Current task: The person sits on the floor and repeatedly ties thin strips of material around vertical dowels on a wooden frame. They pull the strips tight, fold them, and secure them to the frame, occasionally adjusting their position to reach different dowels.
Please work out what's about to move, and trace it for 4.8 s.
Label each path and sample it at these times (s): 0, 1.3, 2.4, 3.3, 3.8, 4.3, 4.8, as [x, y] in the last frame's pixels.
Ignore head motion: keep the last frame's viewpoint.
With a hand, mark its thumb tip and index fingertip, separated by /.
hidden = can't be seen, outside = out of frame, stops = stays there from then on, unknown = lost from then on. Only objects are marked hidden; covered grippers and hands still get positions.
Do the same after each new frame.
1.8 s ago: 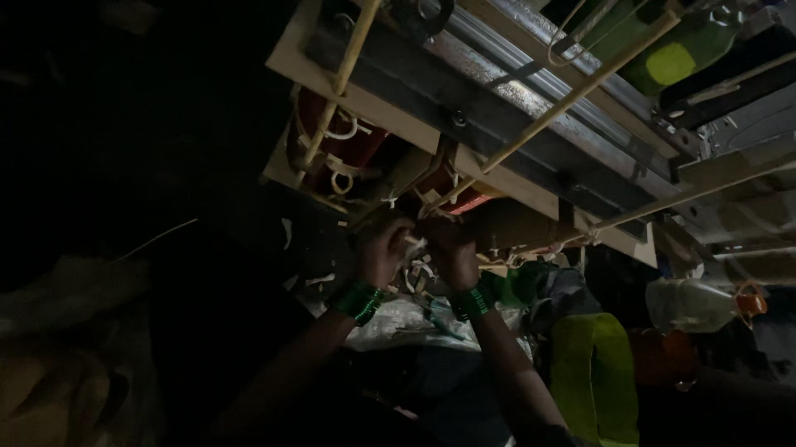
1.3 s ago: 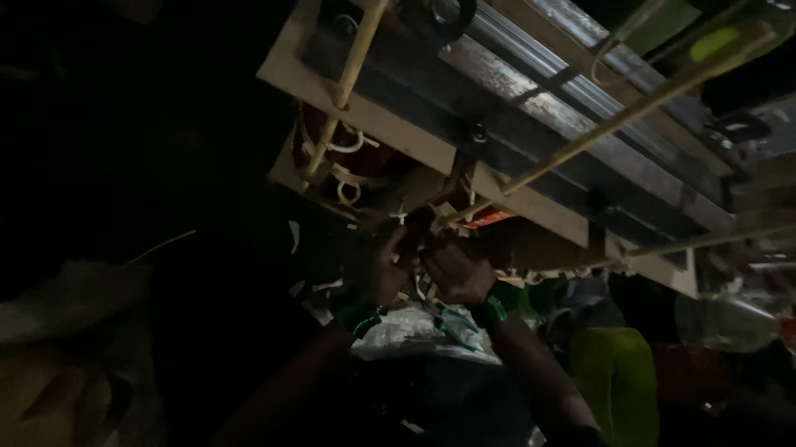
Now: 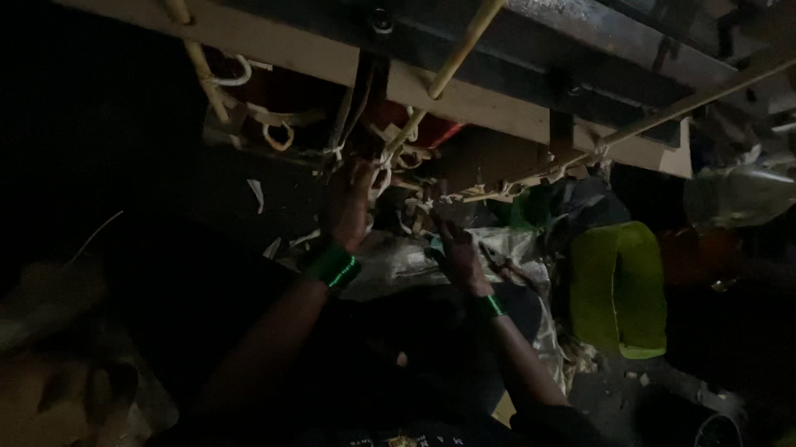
white cloth tape strip: [381, 183] [357, 203] [293, 260] [306, 257] [341, 229] [341, 126] [330, 207]
green-handled cutters: [435, 247] [406, 204] [397, 255] [389, 275] stops
left hand: [372, 167]/[379, 167] [351, 204]/[364, 204] [296, 251]/[312, 258] [305, 90]/[319, 51] [302, 246]/[303, 227] [301, 136]/[305, 123] [328, 143]/[328, 134]
right hand: [423, 247]/[435, 214] [380, 222]/[376, 193] [367, 271]/[362, 250] [347, 110]/[362, 83] [346, 195]/[353, 176] [336, 133]/[328, 124] [346, 134]/[348, 116]

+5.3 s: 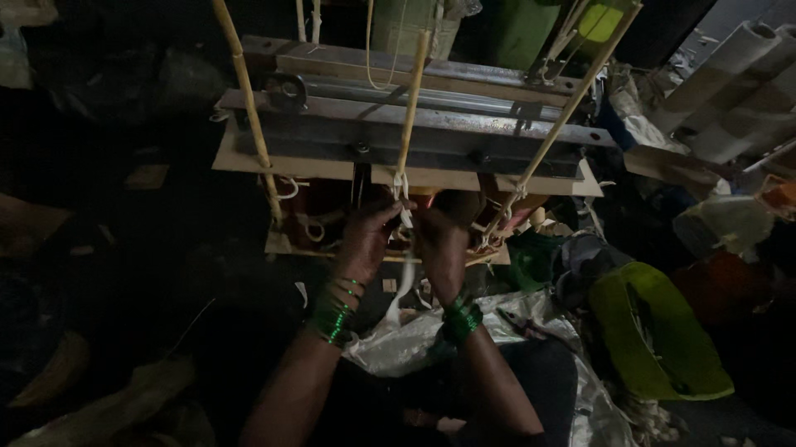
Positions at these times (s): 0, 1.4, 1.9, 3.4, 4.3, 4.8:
white cloth tape strip: [407, 242] [397, 211] [332, 247] [402, 176] [420, 181] [415, 186]
left hand: [392, 203]/[408, 204] [389, 187]/[395, 195] [389, 204]/[386, 183] [394, 182]/[387, 161] [408, 189]/[398, 183] [413, 172]/[408, 198]
right hand: [413, 219]/[409, 207] [408, 194]/[409, 197] [425, 149]/[419, 168] [412, 184]/[402, 181] [432, 145]/[433, 146] [460, 328]/[444, 311]

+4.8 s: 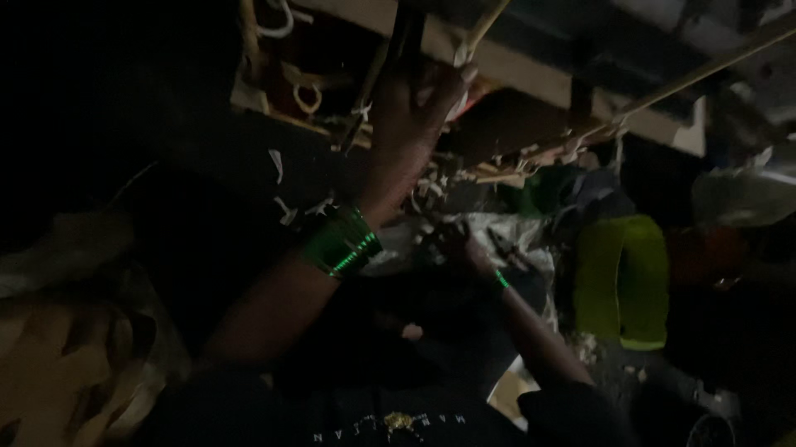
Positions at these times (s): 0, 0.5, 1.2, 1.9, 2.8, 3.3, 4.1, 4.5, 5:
white cloth tape strip: [459, 99] [457, 73] [450, 78] [408, 168] [359, 204] [364, 169] [353, 140] [345, 139] [352, 129]
green-handled cutters: [434, 241] [491, 207] [508, 117] [498, 122] [408, 216] [410, 227] stops
left hand: [464, 77]/[442, 112] [451, 86]/[461, 95] [443, 73]/[453, 89] [441, 81]/[446, 101] [362, 201]/[373, 190] [302, 170]/[297, 180] [352, 164]/[351, 146] [342, 130]/[333, 129] [342, 97]/[326, 106]
right hand: [438, 249]/[426, 228] [480, 214]/[478, 194] [490, 141]/[483, 116] [470, 138]/[476, 126] [386, 223]/[389, 192] [378, 167]/[370, 170] [366, 139]/[356, 152] [334, 133]/[321, 122] [335, 111]/[327, 101]

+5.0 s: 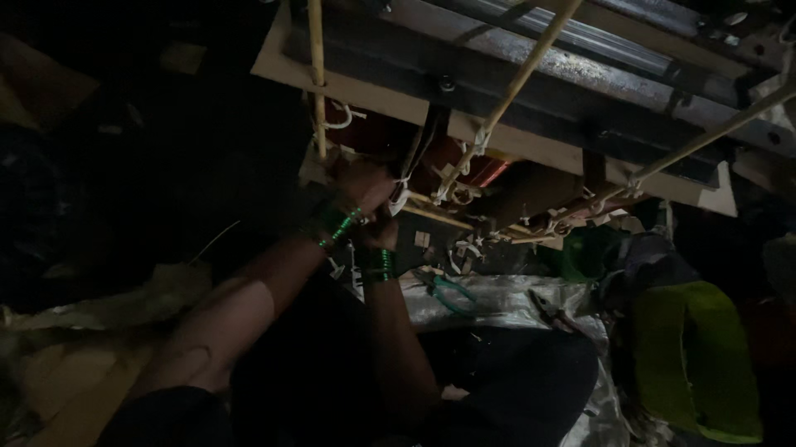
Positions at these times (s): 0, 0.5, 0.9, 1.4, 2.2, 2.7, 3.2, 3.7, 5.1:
white cloth tape strip: [398, 201] [398, 202] [395, 207] [393, 204] [392, 234] [387, 210] [390, 213] [393, 203] [391, 203]
left hand: [391, 175]/[377, 183] [398, 186]/[392, 197] [394, 204]/[392, 188] [395, 203]/[394, 194] [399, 209]/[403, 209] [384, 201]/[383, 197] [389, 211]/[390, 202] [377, 189]/[374, 203] [390, 200]/[401, 201]
right hand: [384, 187]/[378, 179] [420, 206]/[421, 189] [401, 209]/[406, 196] [392, 221]/[392, 211] [402, 235]/[397, 218] [392, 203]/[379, 201] [402, 208]/[395, 209] [440, 212]/[427, 226] [421, 217]/[412, 208]

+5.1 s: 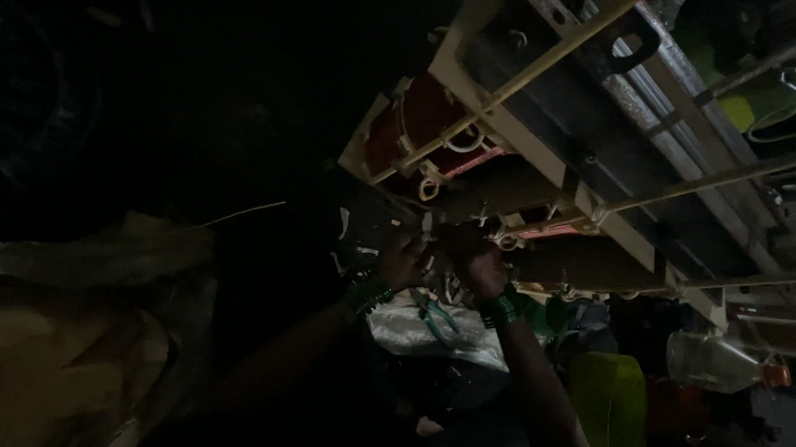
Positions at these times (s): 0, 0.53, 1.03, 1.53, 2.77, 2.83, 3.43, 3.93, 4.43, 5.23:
white cloth tape strip: [427, 230] [432, 231] [431, 239] [450, 236] hidden hidden [436, 263] [429, 252] [412, 267] [412, 251]
green-handled cutters: [435, 318] [435, 318] [435, 318] [435, 318] hidden hidden [453, 296] [453, 259] [457, 255] hidden
left hand: [431, 229]/[439, 232] [434, 220]/[438, 221] [430, 248]/[430, 215] [437, 245]/[427, 234] [474, 233]/[464, 199] [478, 222]/[467, 192] [434, 222]/[443, 200] [448, 212]/[454, 222] [459, 230]/[451, 236] [413, 234]/[408, 236]
right hand: [451, 253]/[446, 241] [444, 244]/[443, 231] [439, 246]/[455, 243] [439, 249]/[465, 234] [416, 308]/[439, 277] [417, 304]/[438, 276] [451, 280]/[448, 271] [442, 259]/[444, 244] [440, 253]/[446, 232] [421, 262]/[415, 258]

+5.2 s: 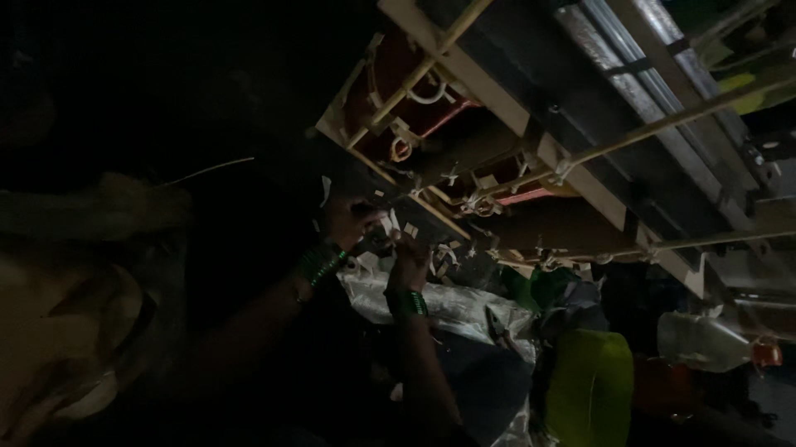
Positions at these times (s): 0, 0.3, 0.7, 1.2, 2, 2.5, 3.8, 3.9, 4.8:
white cloth tape strip: [392, 222] [403, 212] [404, 205] [406, 197] [405, 198] [405, 204] [397, 211] [391, 225] [395, 201]
left hand: [391, 205]/[387, 207] [385, 204]/[379, 205] [434, 220]/[433, 219] [425, 227]/[425, 227] [410, 181]/[409, 180] [404, 192]/[404, 192] [405, 200]/[400, 216] [404, 201]/[400, 208] [393, 179]/[395, 185]
right hand: [402, 234]/[397, 231] [419, 221]/[415, 210] [410, 204]/[403, 196] [391, 214]/[382, 209] [362, 173]/[355, 170] [401, 208]/[392, 204] [401, 226]/[406, 219] [401, 228]/[404, 221] [381, 220]/[387, 218]

